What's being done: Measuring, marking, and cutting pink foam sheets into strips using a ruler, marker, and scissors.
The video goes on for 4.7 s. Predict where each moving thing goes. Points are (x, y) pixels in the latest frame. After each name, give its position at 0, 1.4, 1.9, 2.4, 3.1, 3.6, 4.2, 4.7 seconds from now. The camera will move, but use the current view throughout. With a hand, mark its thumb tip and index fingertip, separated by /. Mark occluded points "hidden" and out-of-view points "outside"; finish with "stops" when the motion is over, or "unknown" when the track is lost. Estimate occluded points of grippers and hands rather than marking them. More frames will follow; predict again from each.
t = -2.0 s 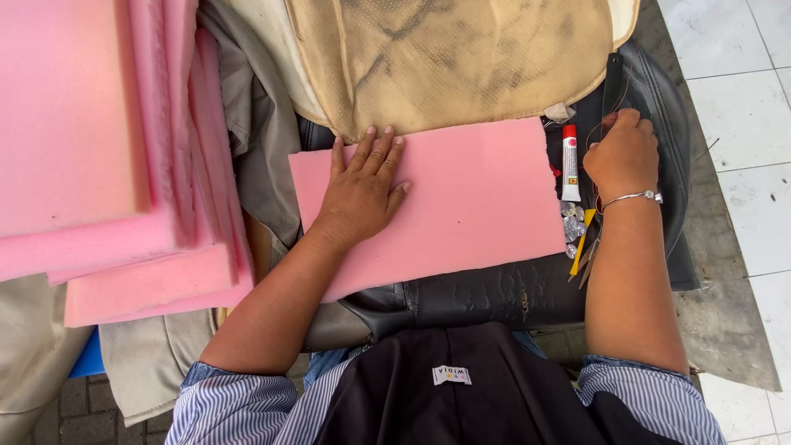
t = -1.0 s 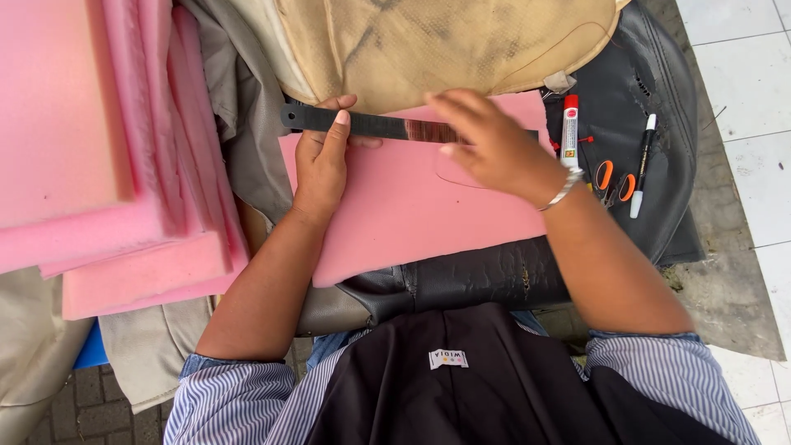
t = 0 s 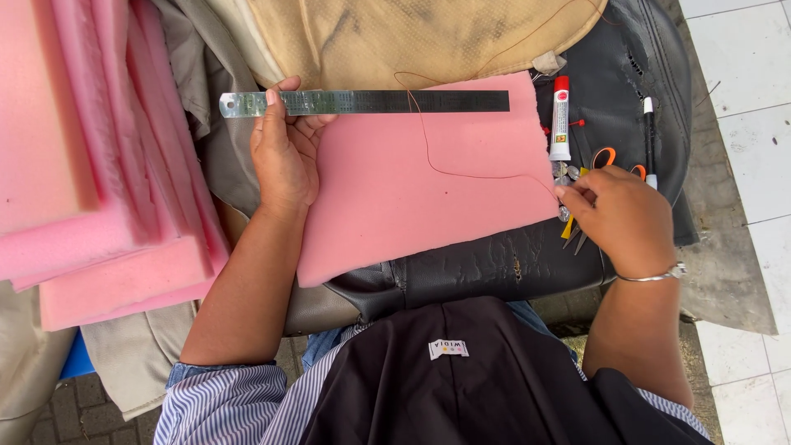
steel ruler: (366, 101) (351, 100) (353, 116) stops
black marker with white end: (650, 146) (650, 146) (650, 146) (650, 146) (640, 136) (672, 149) (651, 108) (634, 104)
white marker cap: (651, 182) (651, 182) (651, 182) (651, 182) (669, 189) (679, 193) (633, 79) (603, 85)
needle with reddish-brown thread: (429, 155) hidden (563, 20) (607, 88) (602, 114) stops

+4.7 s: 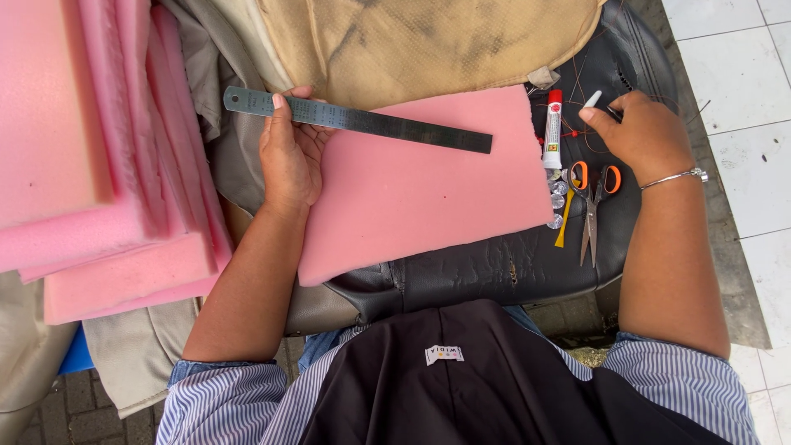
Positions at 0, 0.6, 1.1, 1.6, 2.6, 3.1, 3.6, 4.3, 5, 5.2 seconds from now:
steel ruler: (358, 120) (404, 135) (389, 134) (412, 111) (490, 29) (426, 78) (384, 136) stops
black marker with white end: (617, 115) (581, 108) (448, 141) (460, 123) (518, 58) (487, 103) (422, 137) (453, 250) (425, 115) (435, 116)
left hand: (275, 99)/(305, 92) (321, 135)/(347, 130) (338, 155)/(357, 144) (408, 221)/(399, 176) (290, 200)/(274, 171) (333, 226)/(315, 189) (392, 206)/(359, 149) (386, 192)/(360, 142) stops
right hand: (587, 110)/(618, 108) (579, 108)/(570, 48) (451, 136)/(436, 122) (458, 124)/(449, 107) (508, 62)/(513, 28) (475, 105)/(474, 81) (423, 135)/(408, 123) (425, 236)/(406, 235) (412, 111)/(400, 93) (432, 121)/(412, 99)

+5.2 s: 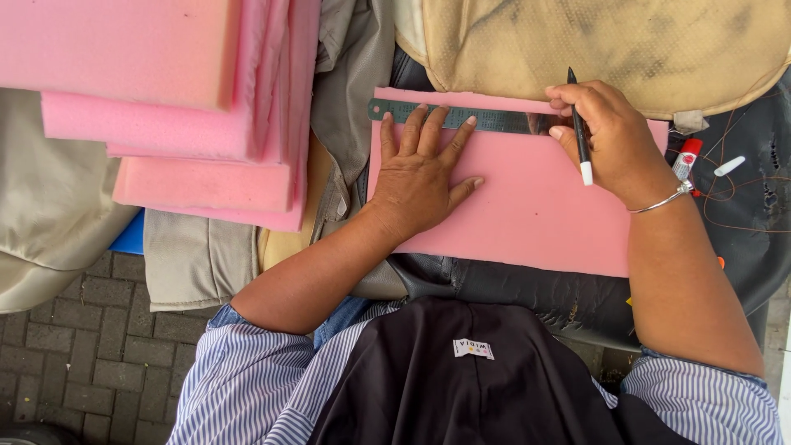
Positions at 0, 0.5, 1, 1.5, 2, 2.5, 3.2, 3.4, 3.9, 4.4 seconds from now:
black marker with white end: (578, 126) (643, 72) (464, 59) (463, 68) (463, 71) (467, 64) (534, 19) (499, 40) (437, 79) (431, 80)
right hand: (560, 127)/(551, 97) (585, 59)/(571, 42) (430, 72)/(427, 65) (430, 78)/(424, 73) (431, 70)/(419, 58) (435, 73)/(430, 72) (509, 20)/(508, 15) (476, 44)/(476, 37) (428, 83)/(417, 76) (420, 86)/(410, 75)

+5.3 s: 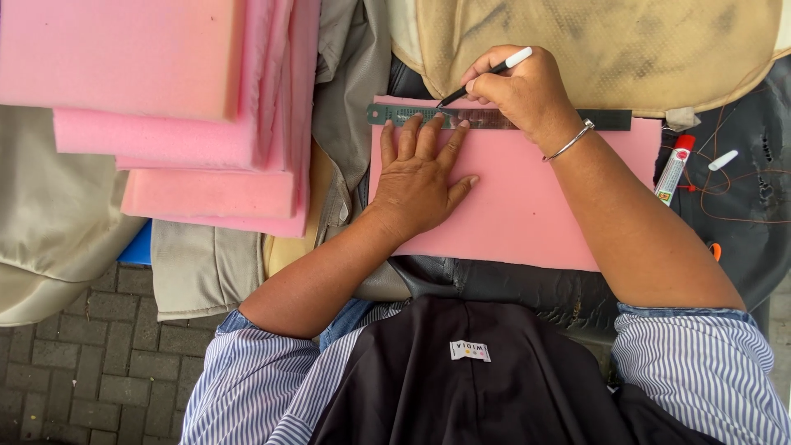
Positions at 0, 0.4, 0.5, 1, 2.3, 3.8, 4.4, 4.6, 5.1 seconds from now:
steel ruler: (498, 119) (504, 120) (505, 122) (507, 120) (566, 129) stops
black marker with white end: (486, 77) (538, 80) (551, 81) (582, 102) (681, 113) (565, 101) (568, 99) (568, 96) (588, 100)
left hand: (475, 178)/(463, 122) (474, 179)/(462, 123) (474, 179)/(462, 123) (479, 178)/(467, 120) (533, 190)/(519, 129) stops
right hand: (475, 87)/(463, 83) (532, 87)/(517, 84) (546, 88)/(529, 84) (567, 130)/(557, 102) (658, 148)/(655, 111) (559, 102)/(554, 97) (558, 103)/(554, 99) (558, 99)/(553, 95) (579, 106)/(575, 100)

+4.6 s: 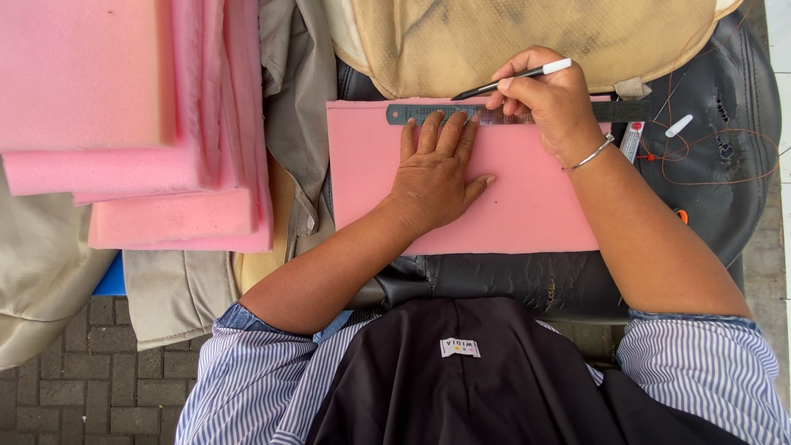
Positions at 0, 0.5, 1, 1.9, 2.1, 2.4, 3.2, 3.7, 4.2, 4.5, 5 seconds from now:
steel ruler: (519, 114) (520, 113) (523, 113) (485, 129) (465, 130) (460, 131) (454, 134) stops
black marker with white end: (512, 80) (533, 82) (627, 79) (610, 108) (611, 105) (602, 100) (418, 92) (379, 110) (376, 114) (389, 113) (387, 106)
left hand: (493, 178)/(470, 119) (493, 177)/(472, 118) (490, 179)/(471, 118) (457, 186)/(437, 133) (437, 188)/(416, 136) (443, 188)/(417, 136) (440, 189)/(415, 141) stops
right hand: (502, 84)/(498, 81) (525, 89)/(520, 83) (618, 85)/(611, 82) (604, 147)/(581, 114) (598, 144)/(578, 120) (580, 123)/(574, 90) (417, 89)/(402, 88) (377, 113)/(365, 107) (373, 118)/(360, 111) (384, 114)/(372, 111) (381, 108)/(371, 102)

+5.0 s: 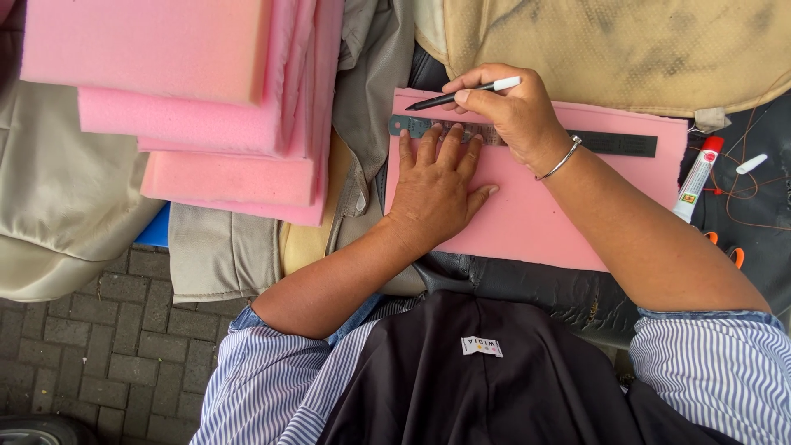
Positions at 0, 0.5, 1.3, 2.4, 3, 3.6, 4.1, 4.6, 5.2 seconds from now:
steel ruler: (522, 136) (521, 136) (527, 136) (605, 142) stops
black marker with white end: (463, 95) (457, 101) (570, 114) (739, 94) (683, 107) (623, 119) (621, 121) (694, 118) (738, 120)
left hand: (495, 188)/(476, 136) (495, 188)/(475, 134) (488, 189)/(473, 138) (575, 207)/(556, 141) (572, 210)/(559, 140) stops
right hand: (459, 96)/(447, 89) (455, 104)/(440, 99) (559, 116)/(555, 108) (719, 90)/(724, 78) (674, 107)/(668, 98) (615, 123)/(614, 115) (609, 124)/(611, 116) (687, 122)/(677, 116) (727, 121)/(720, 120)

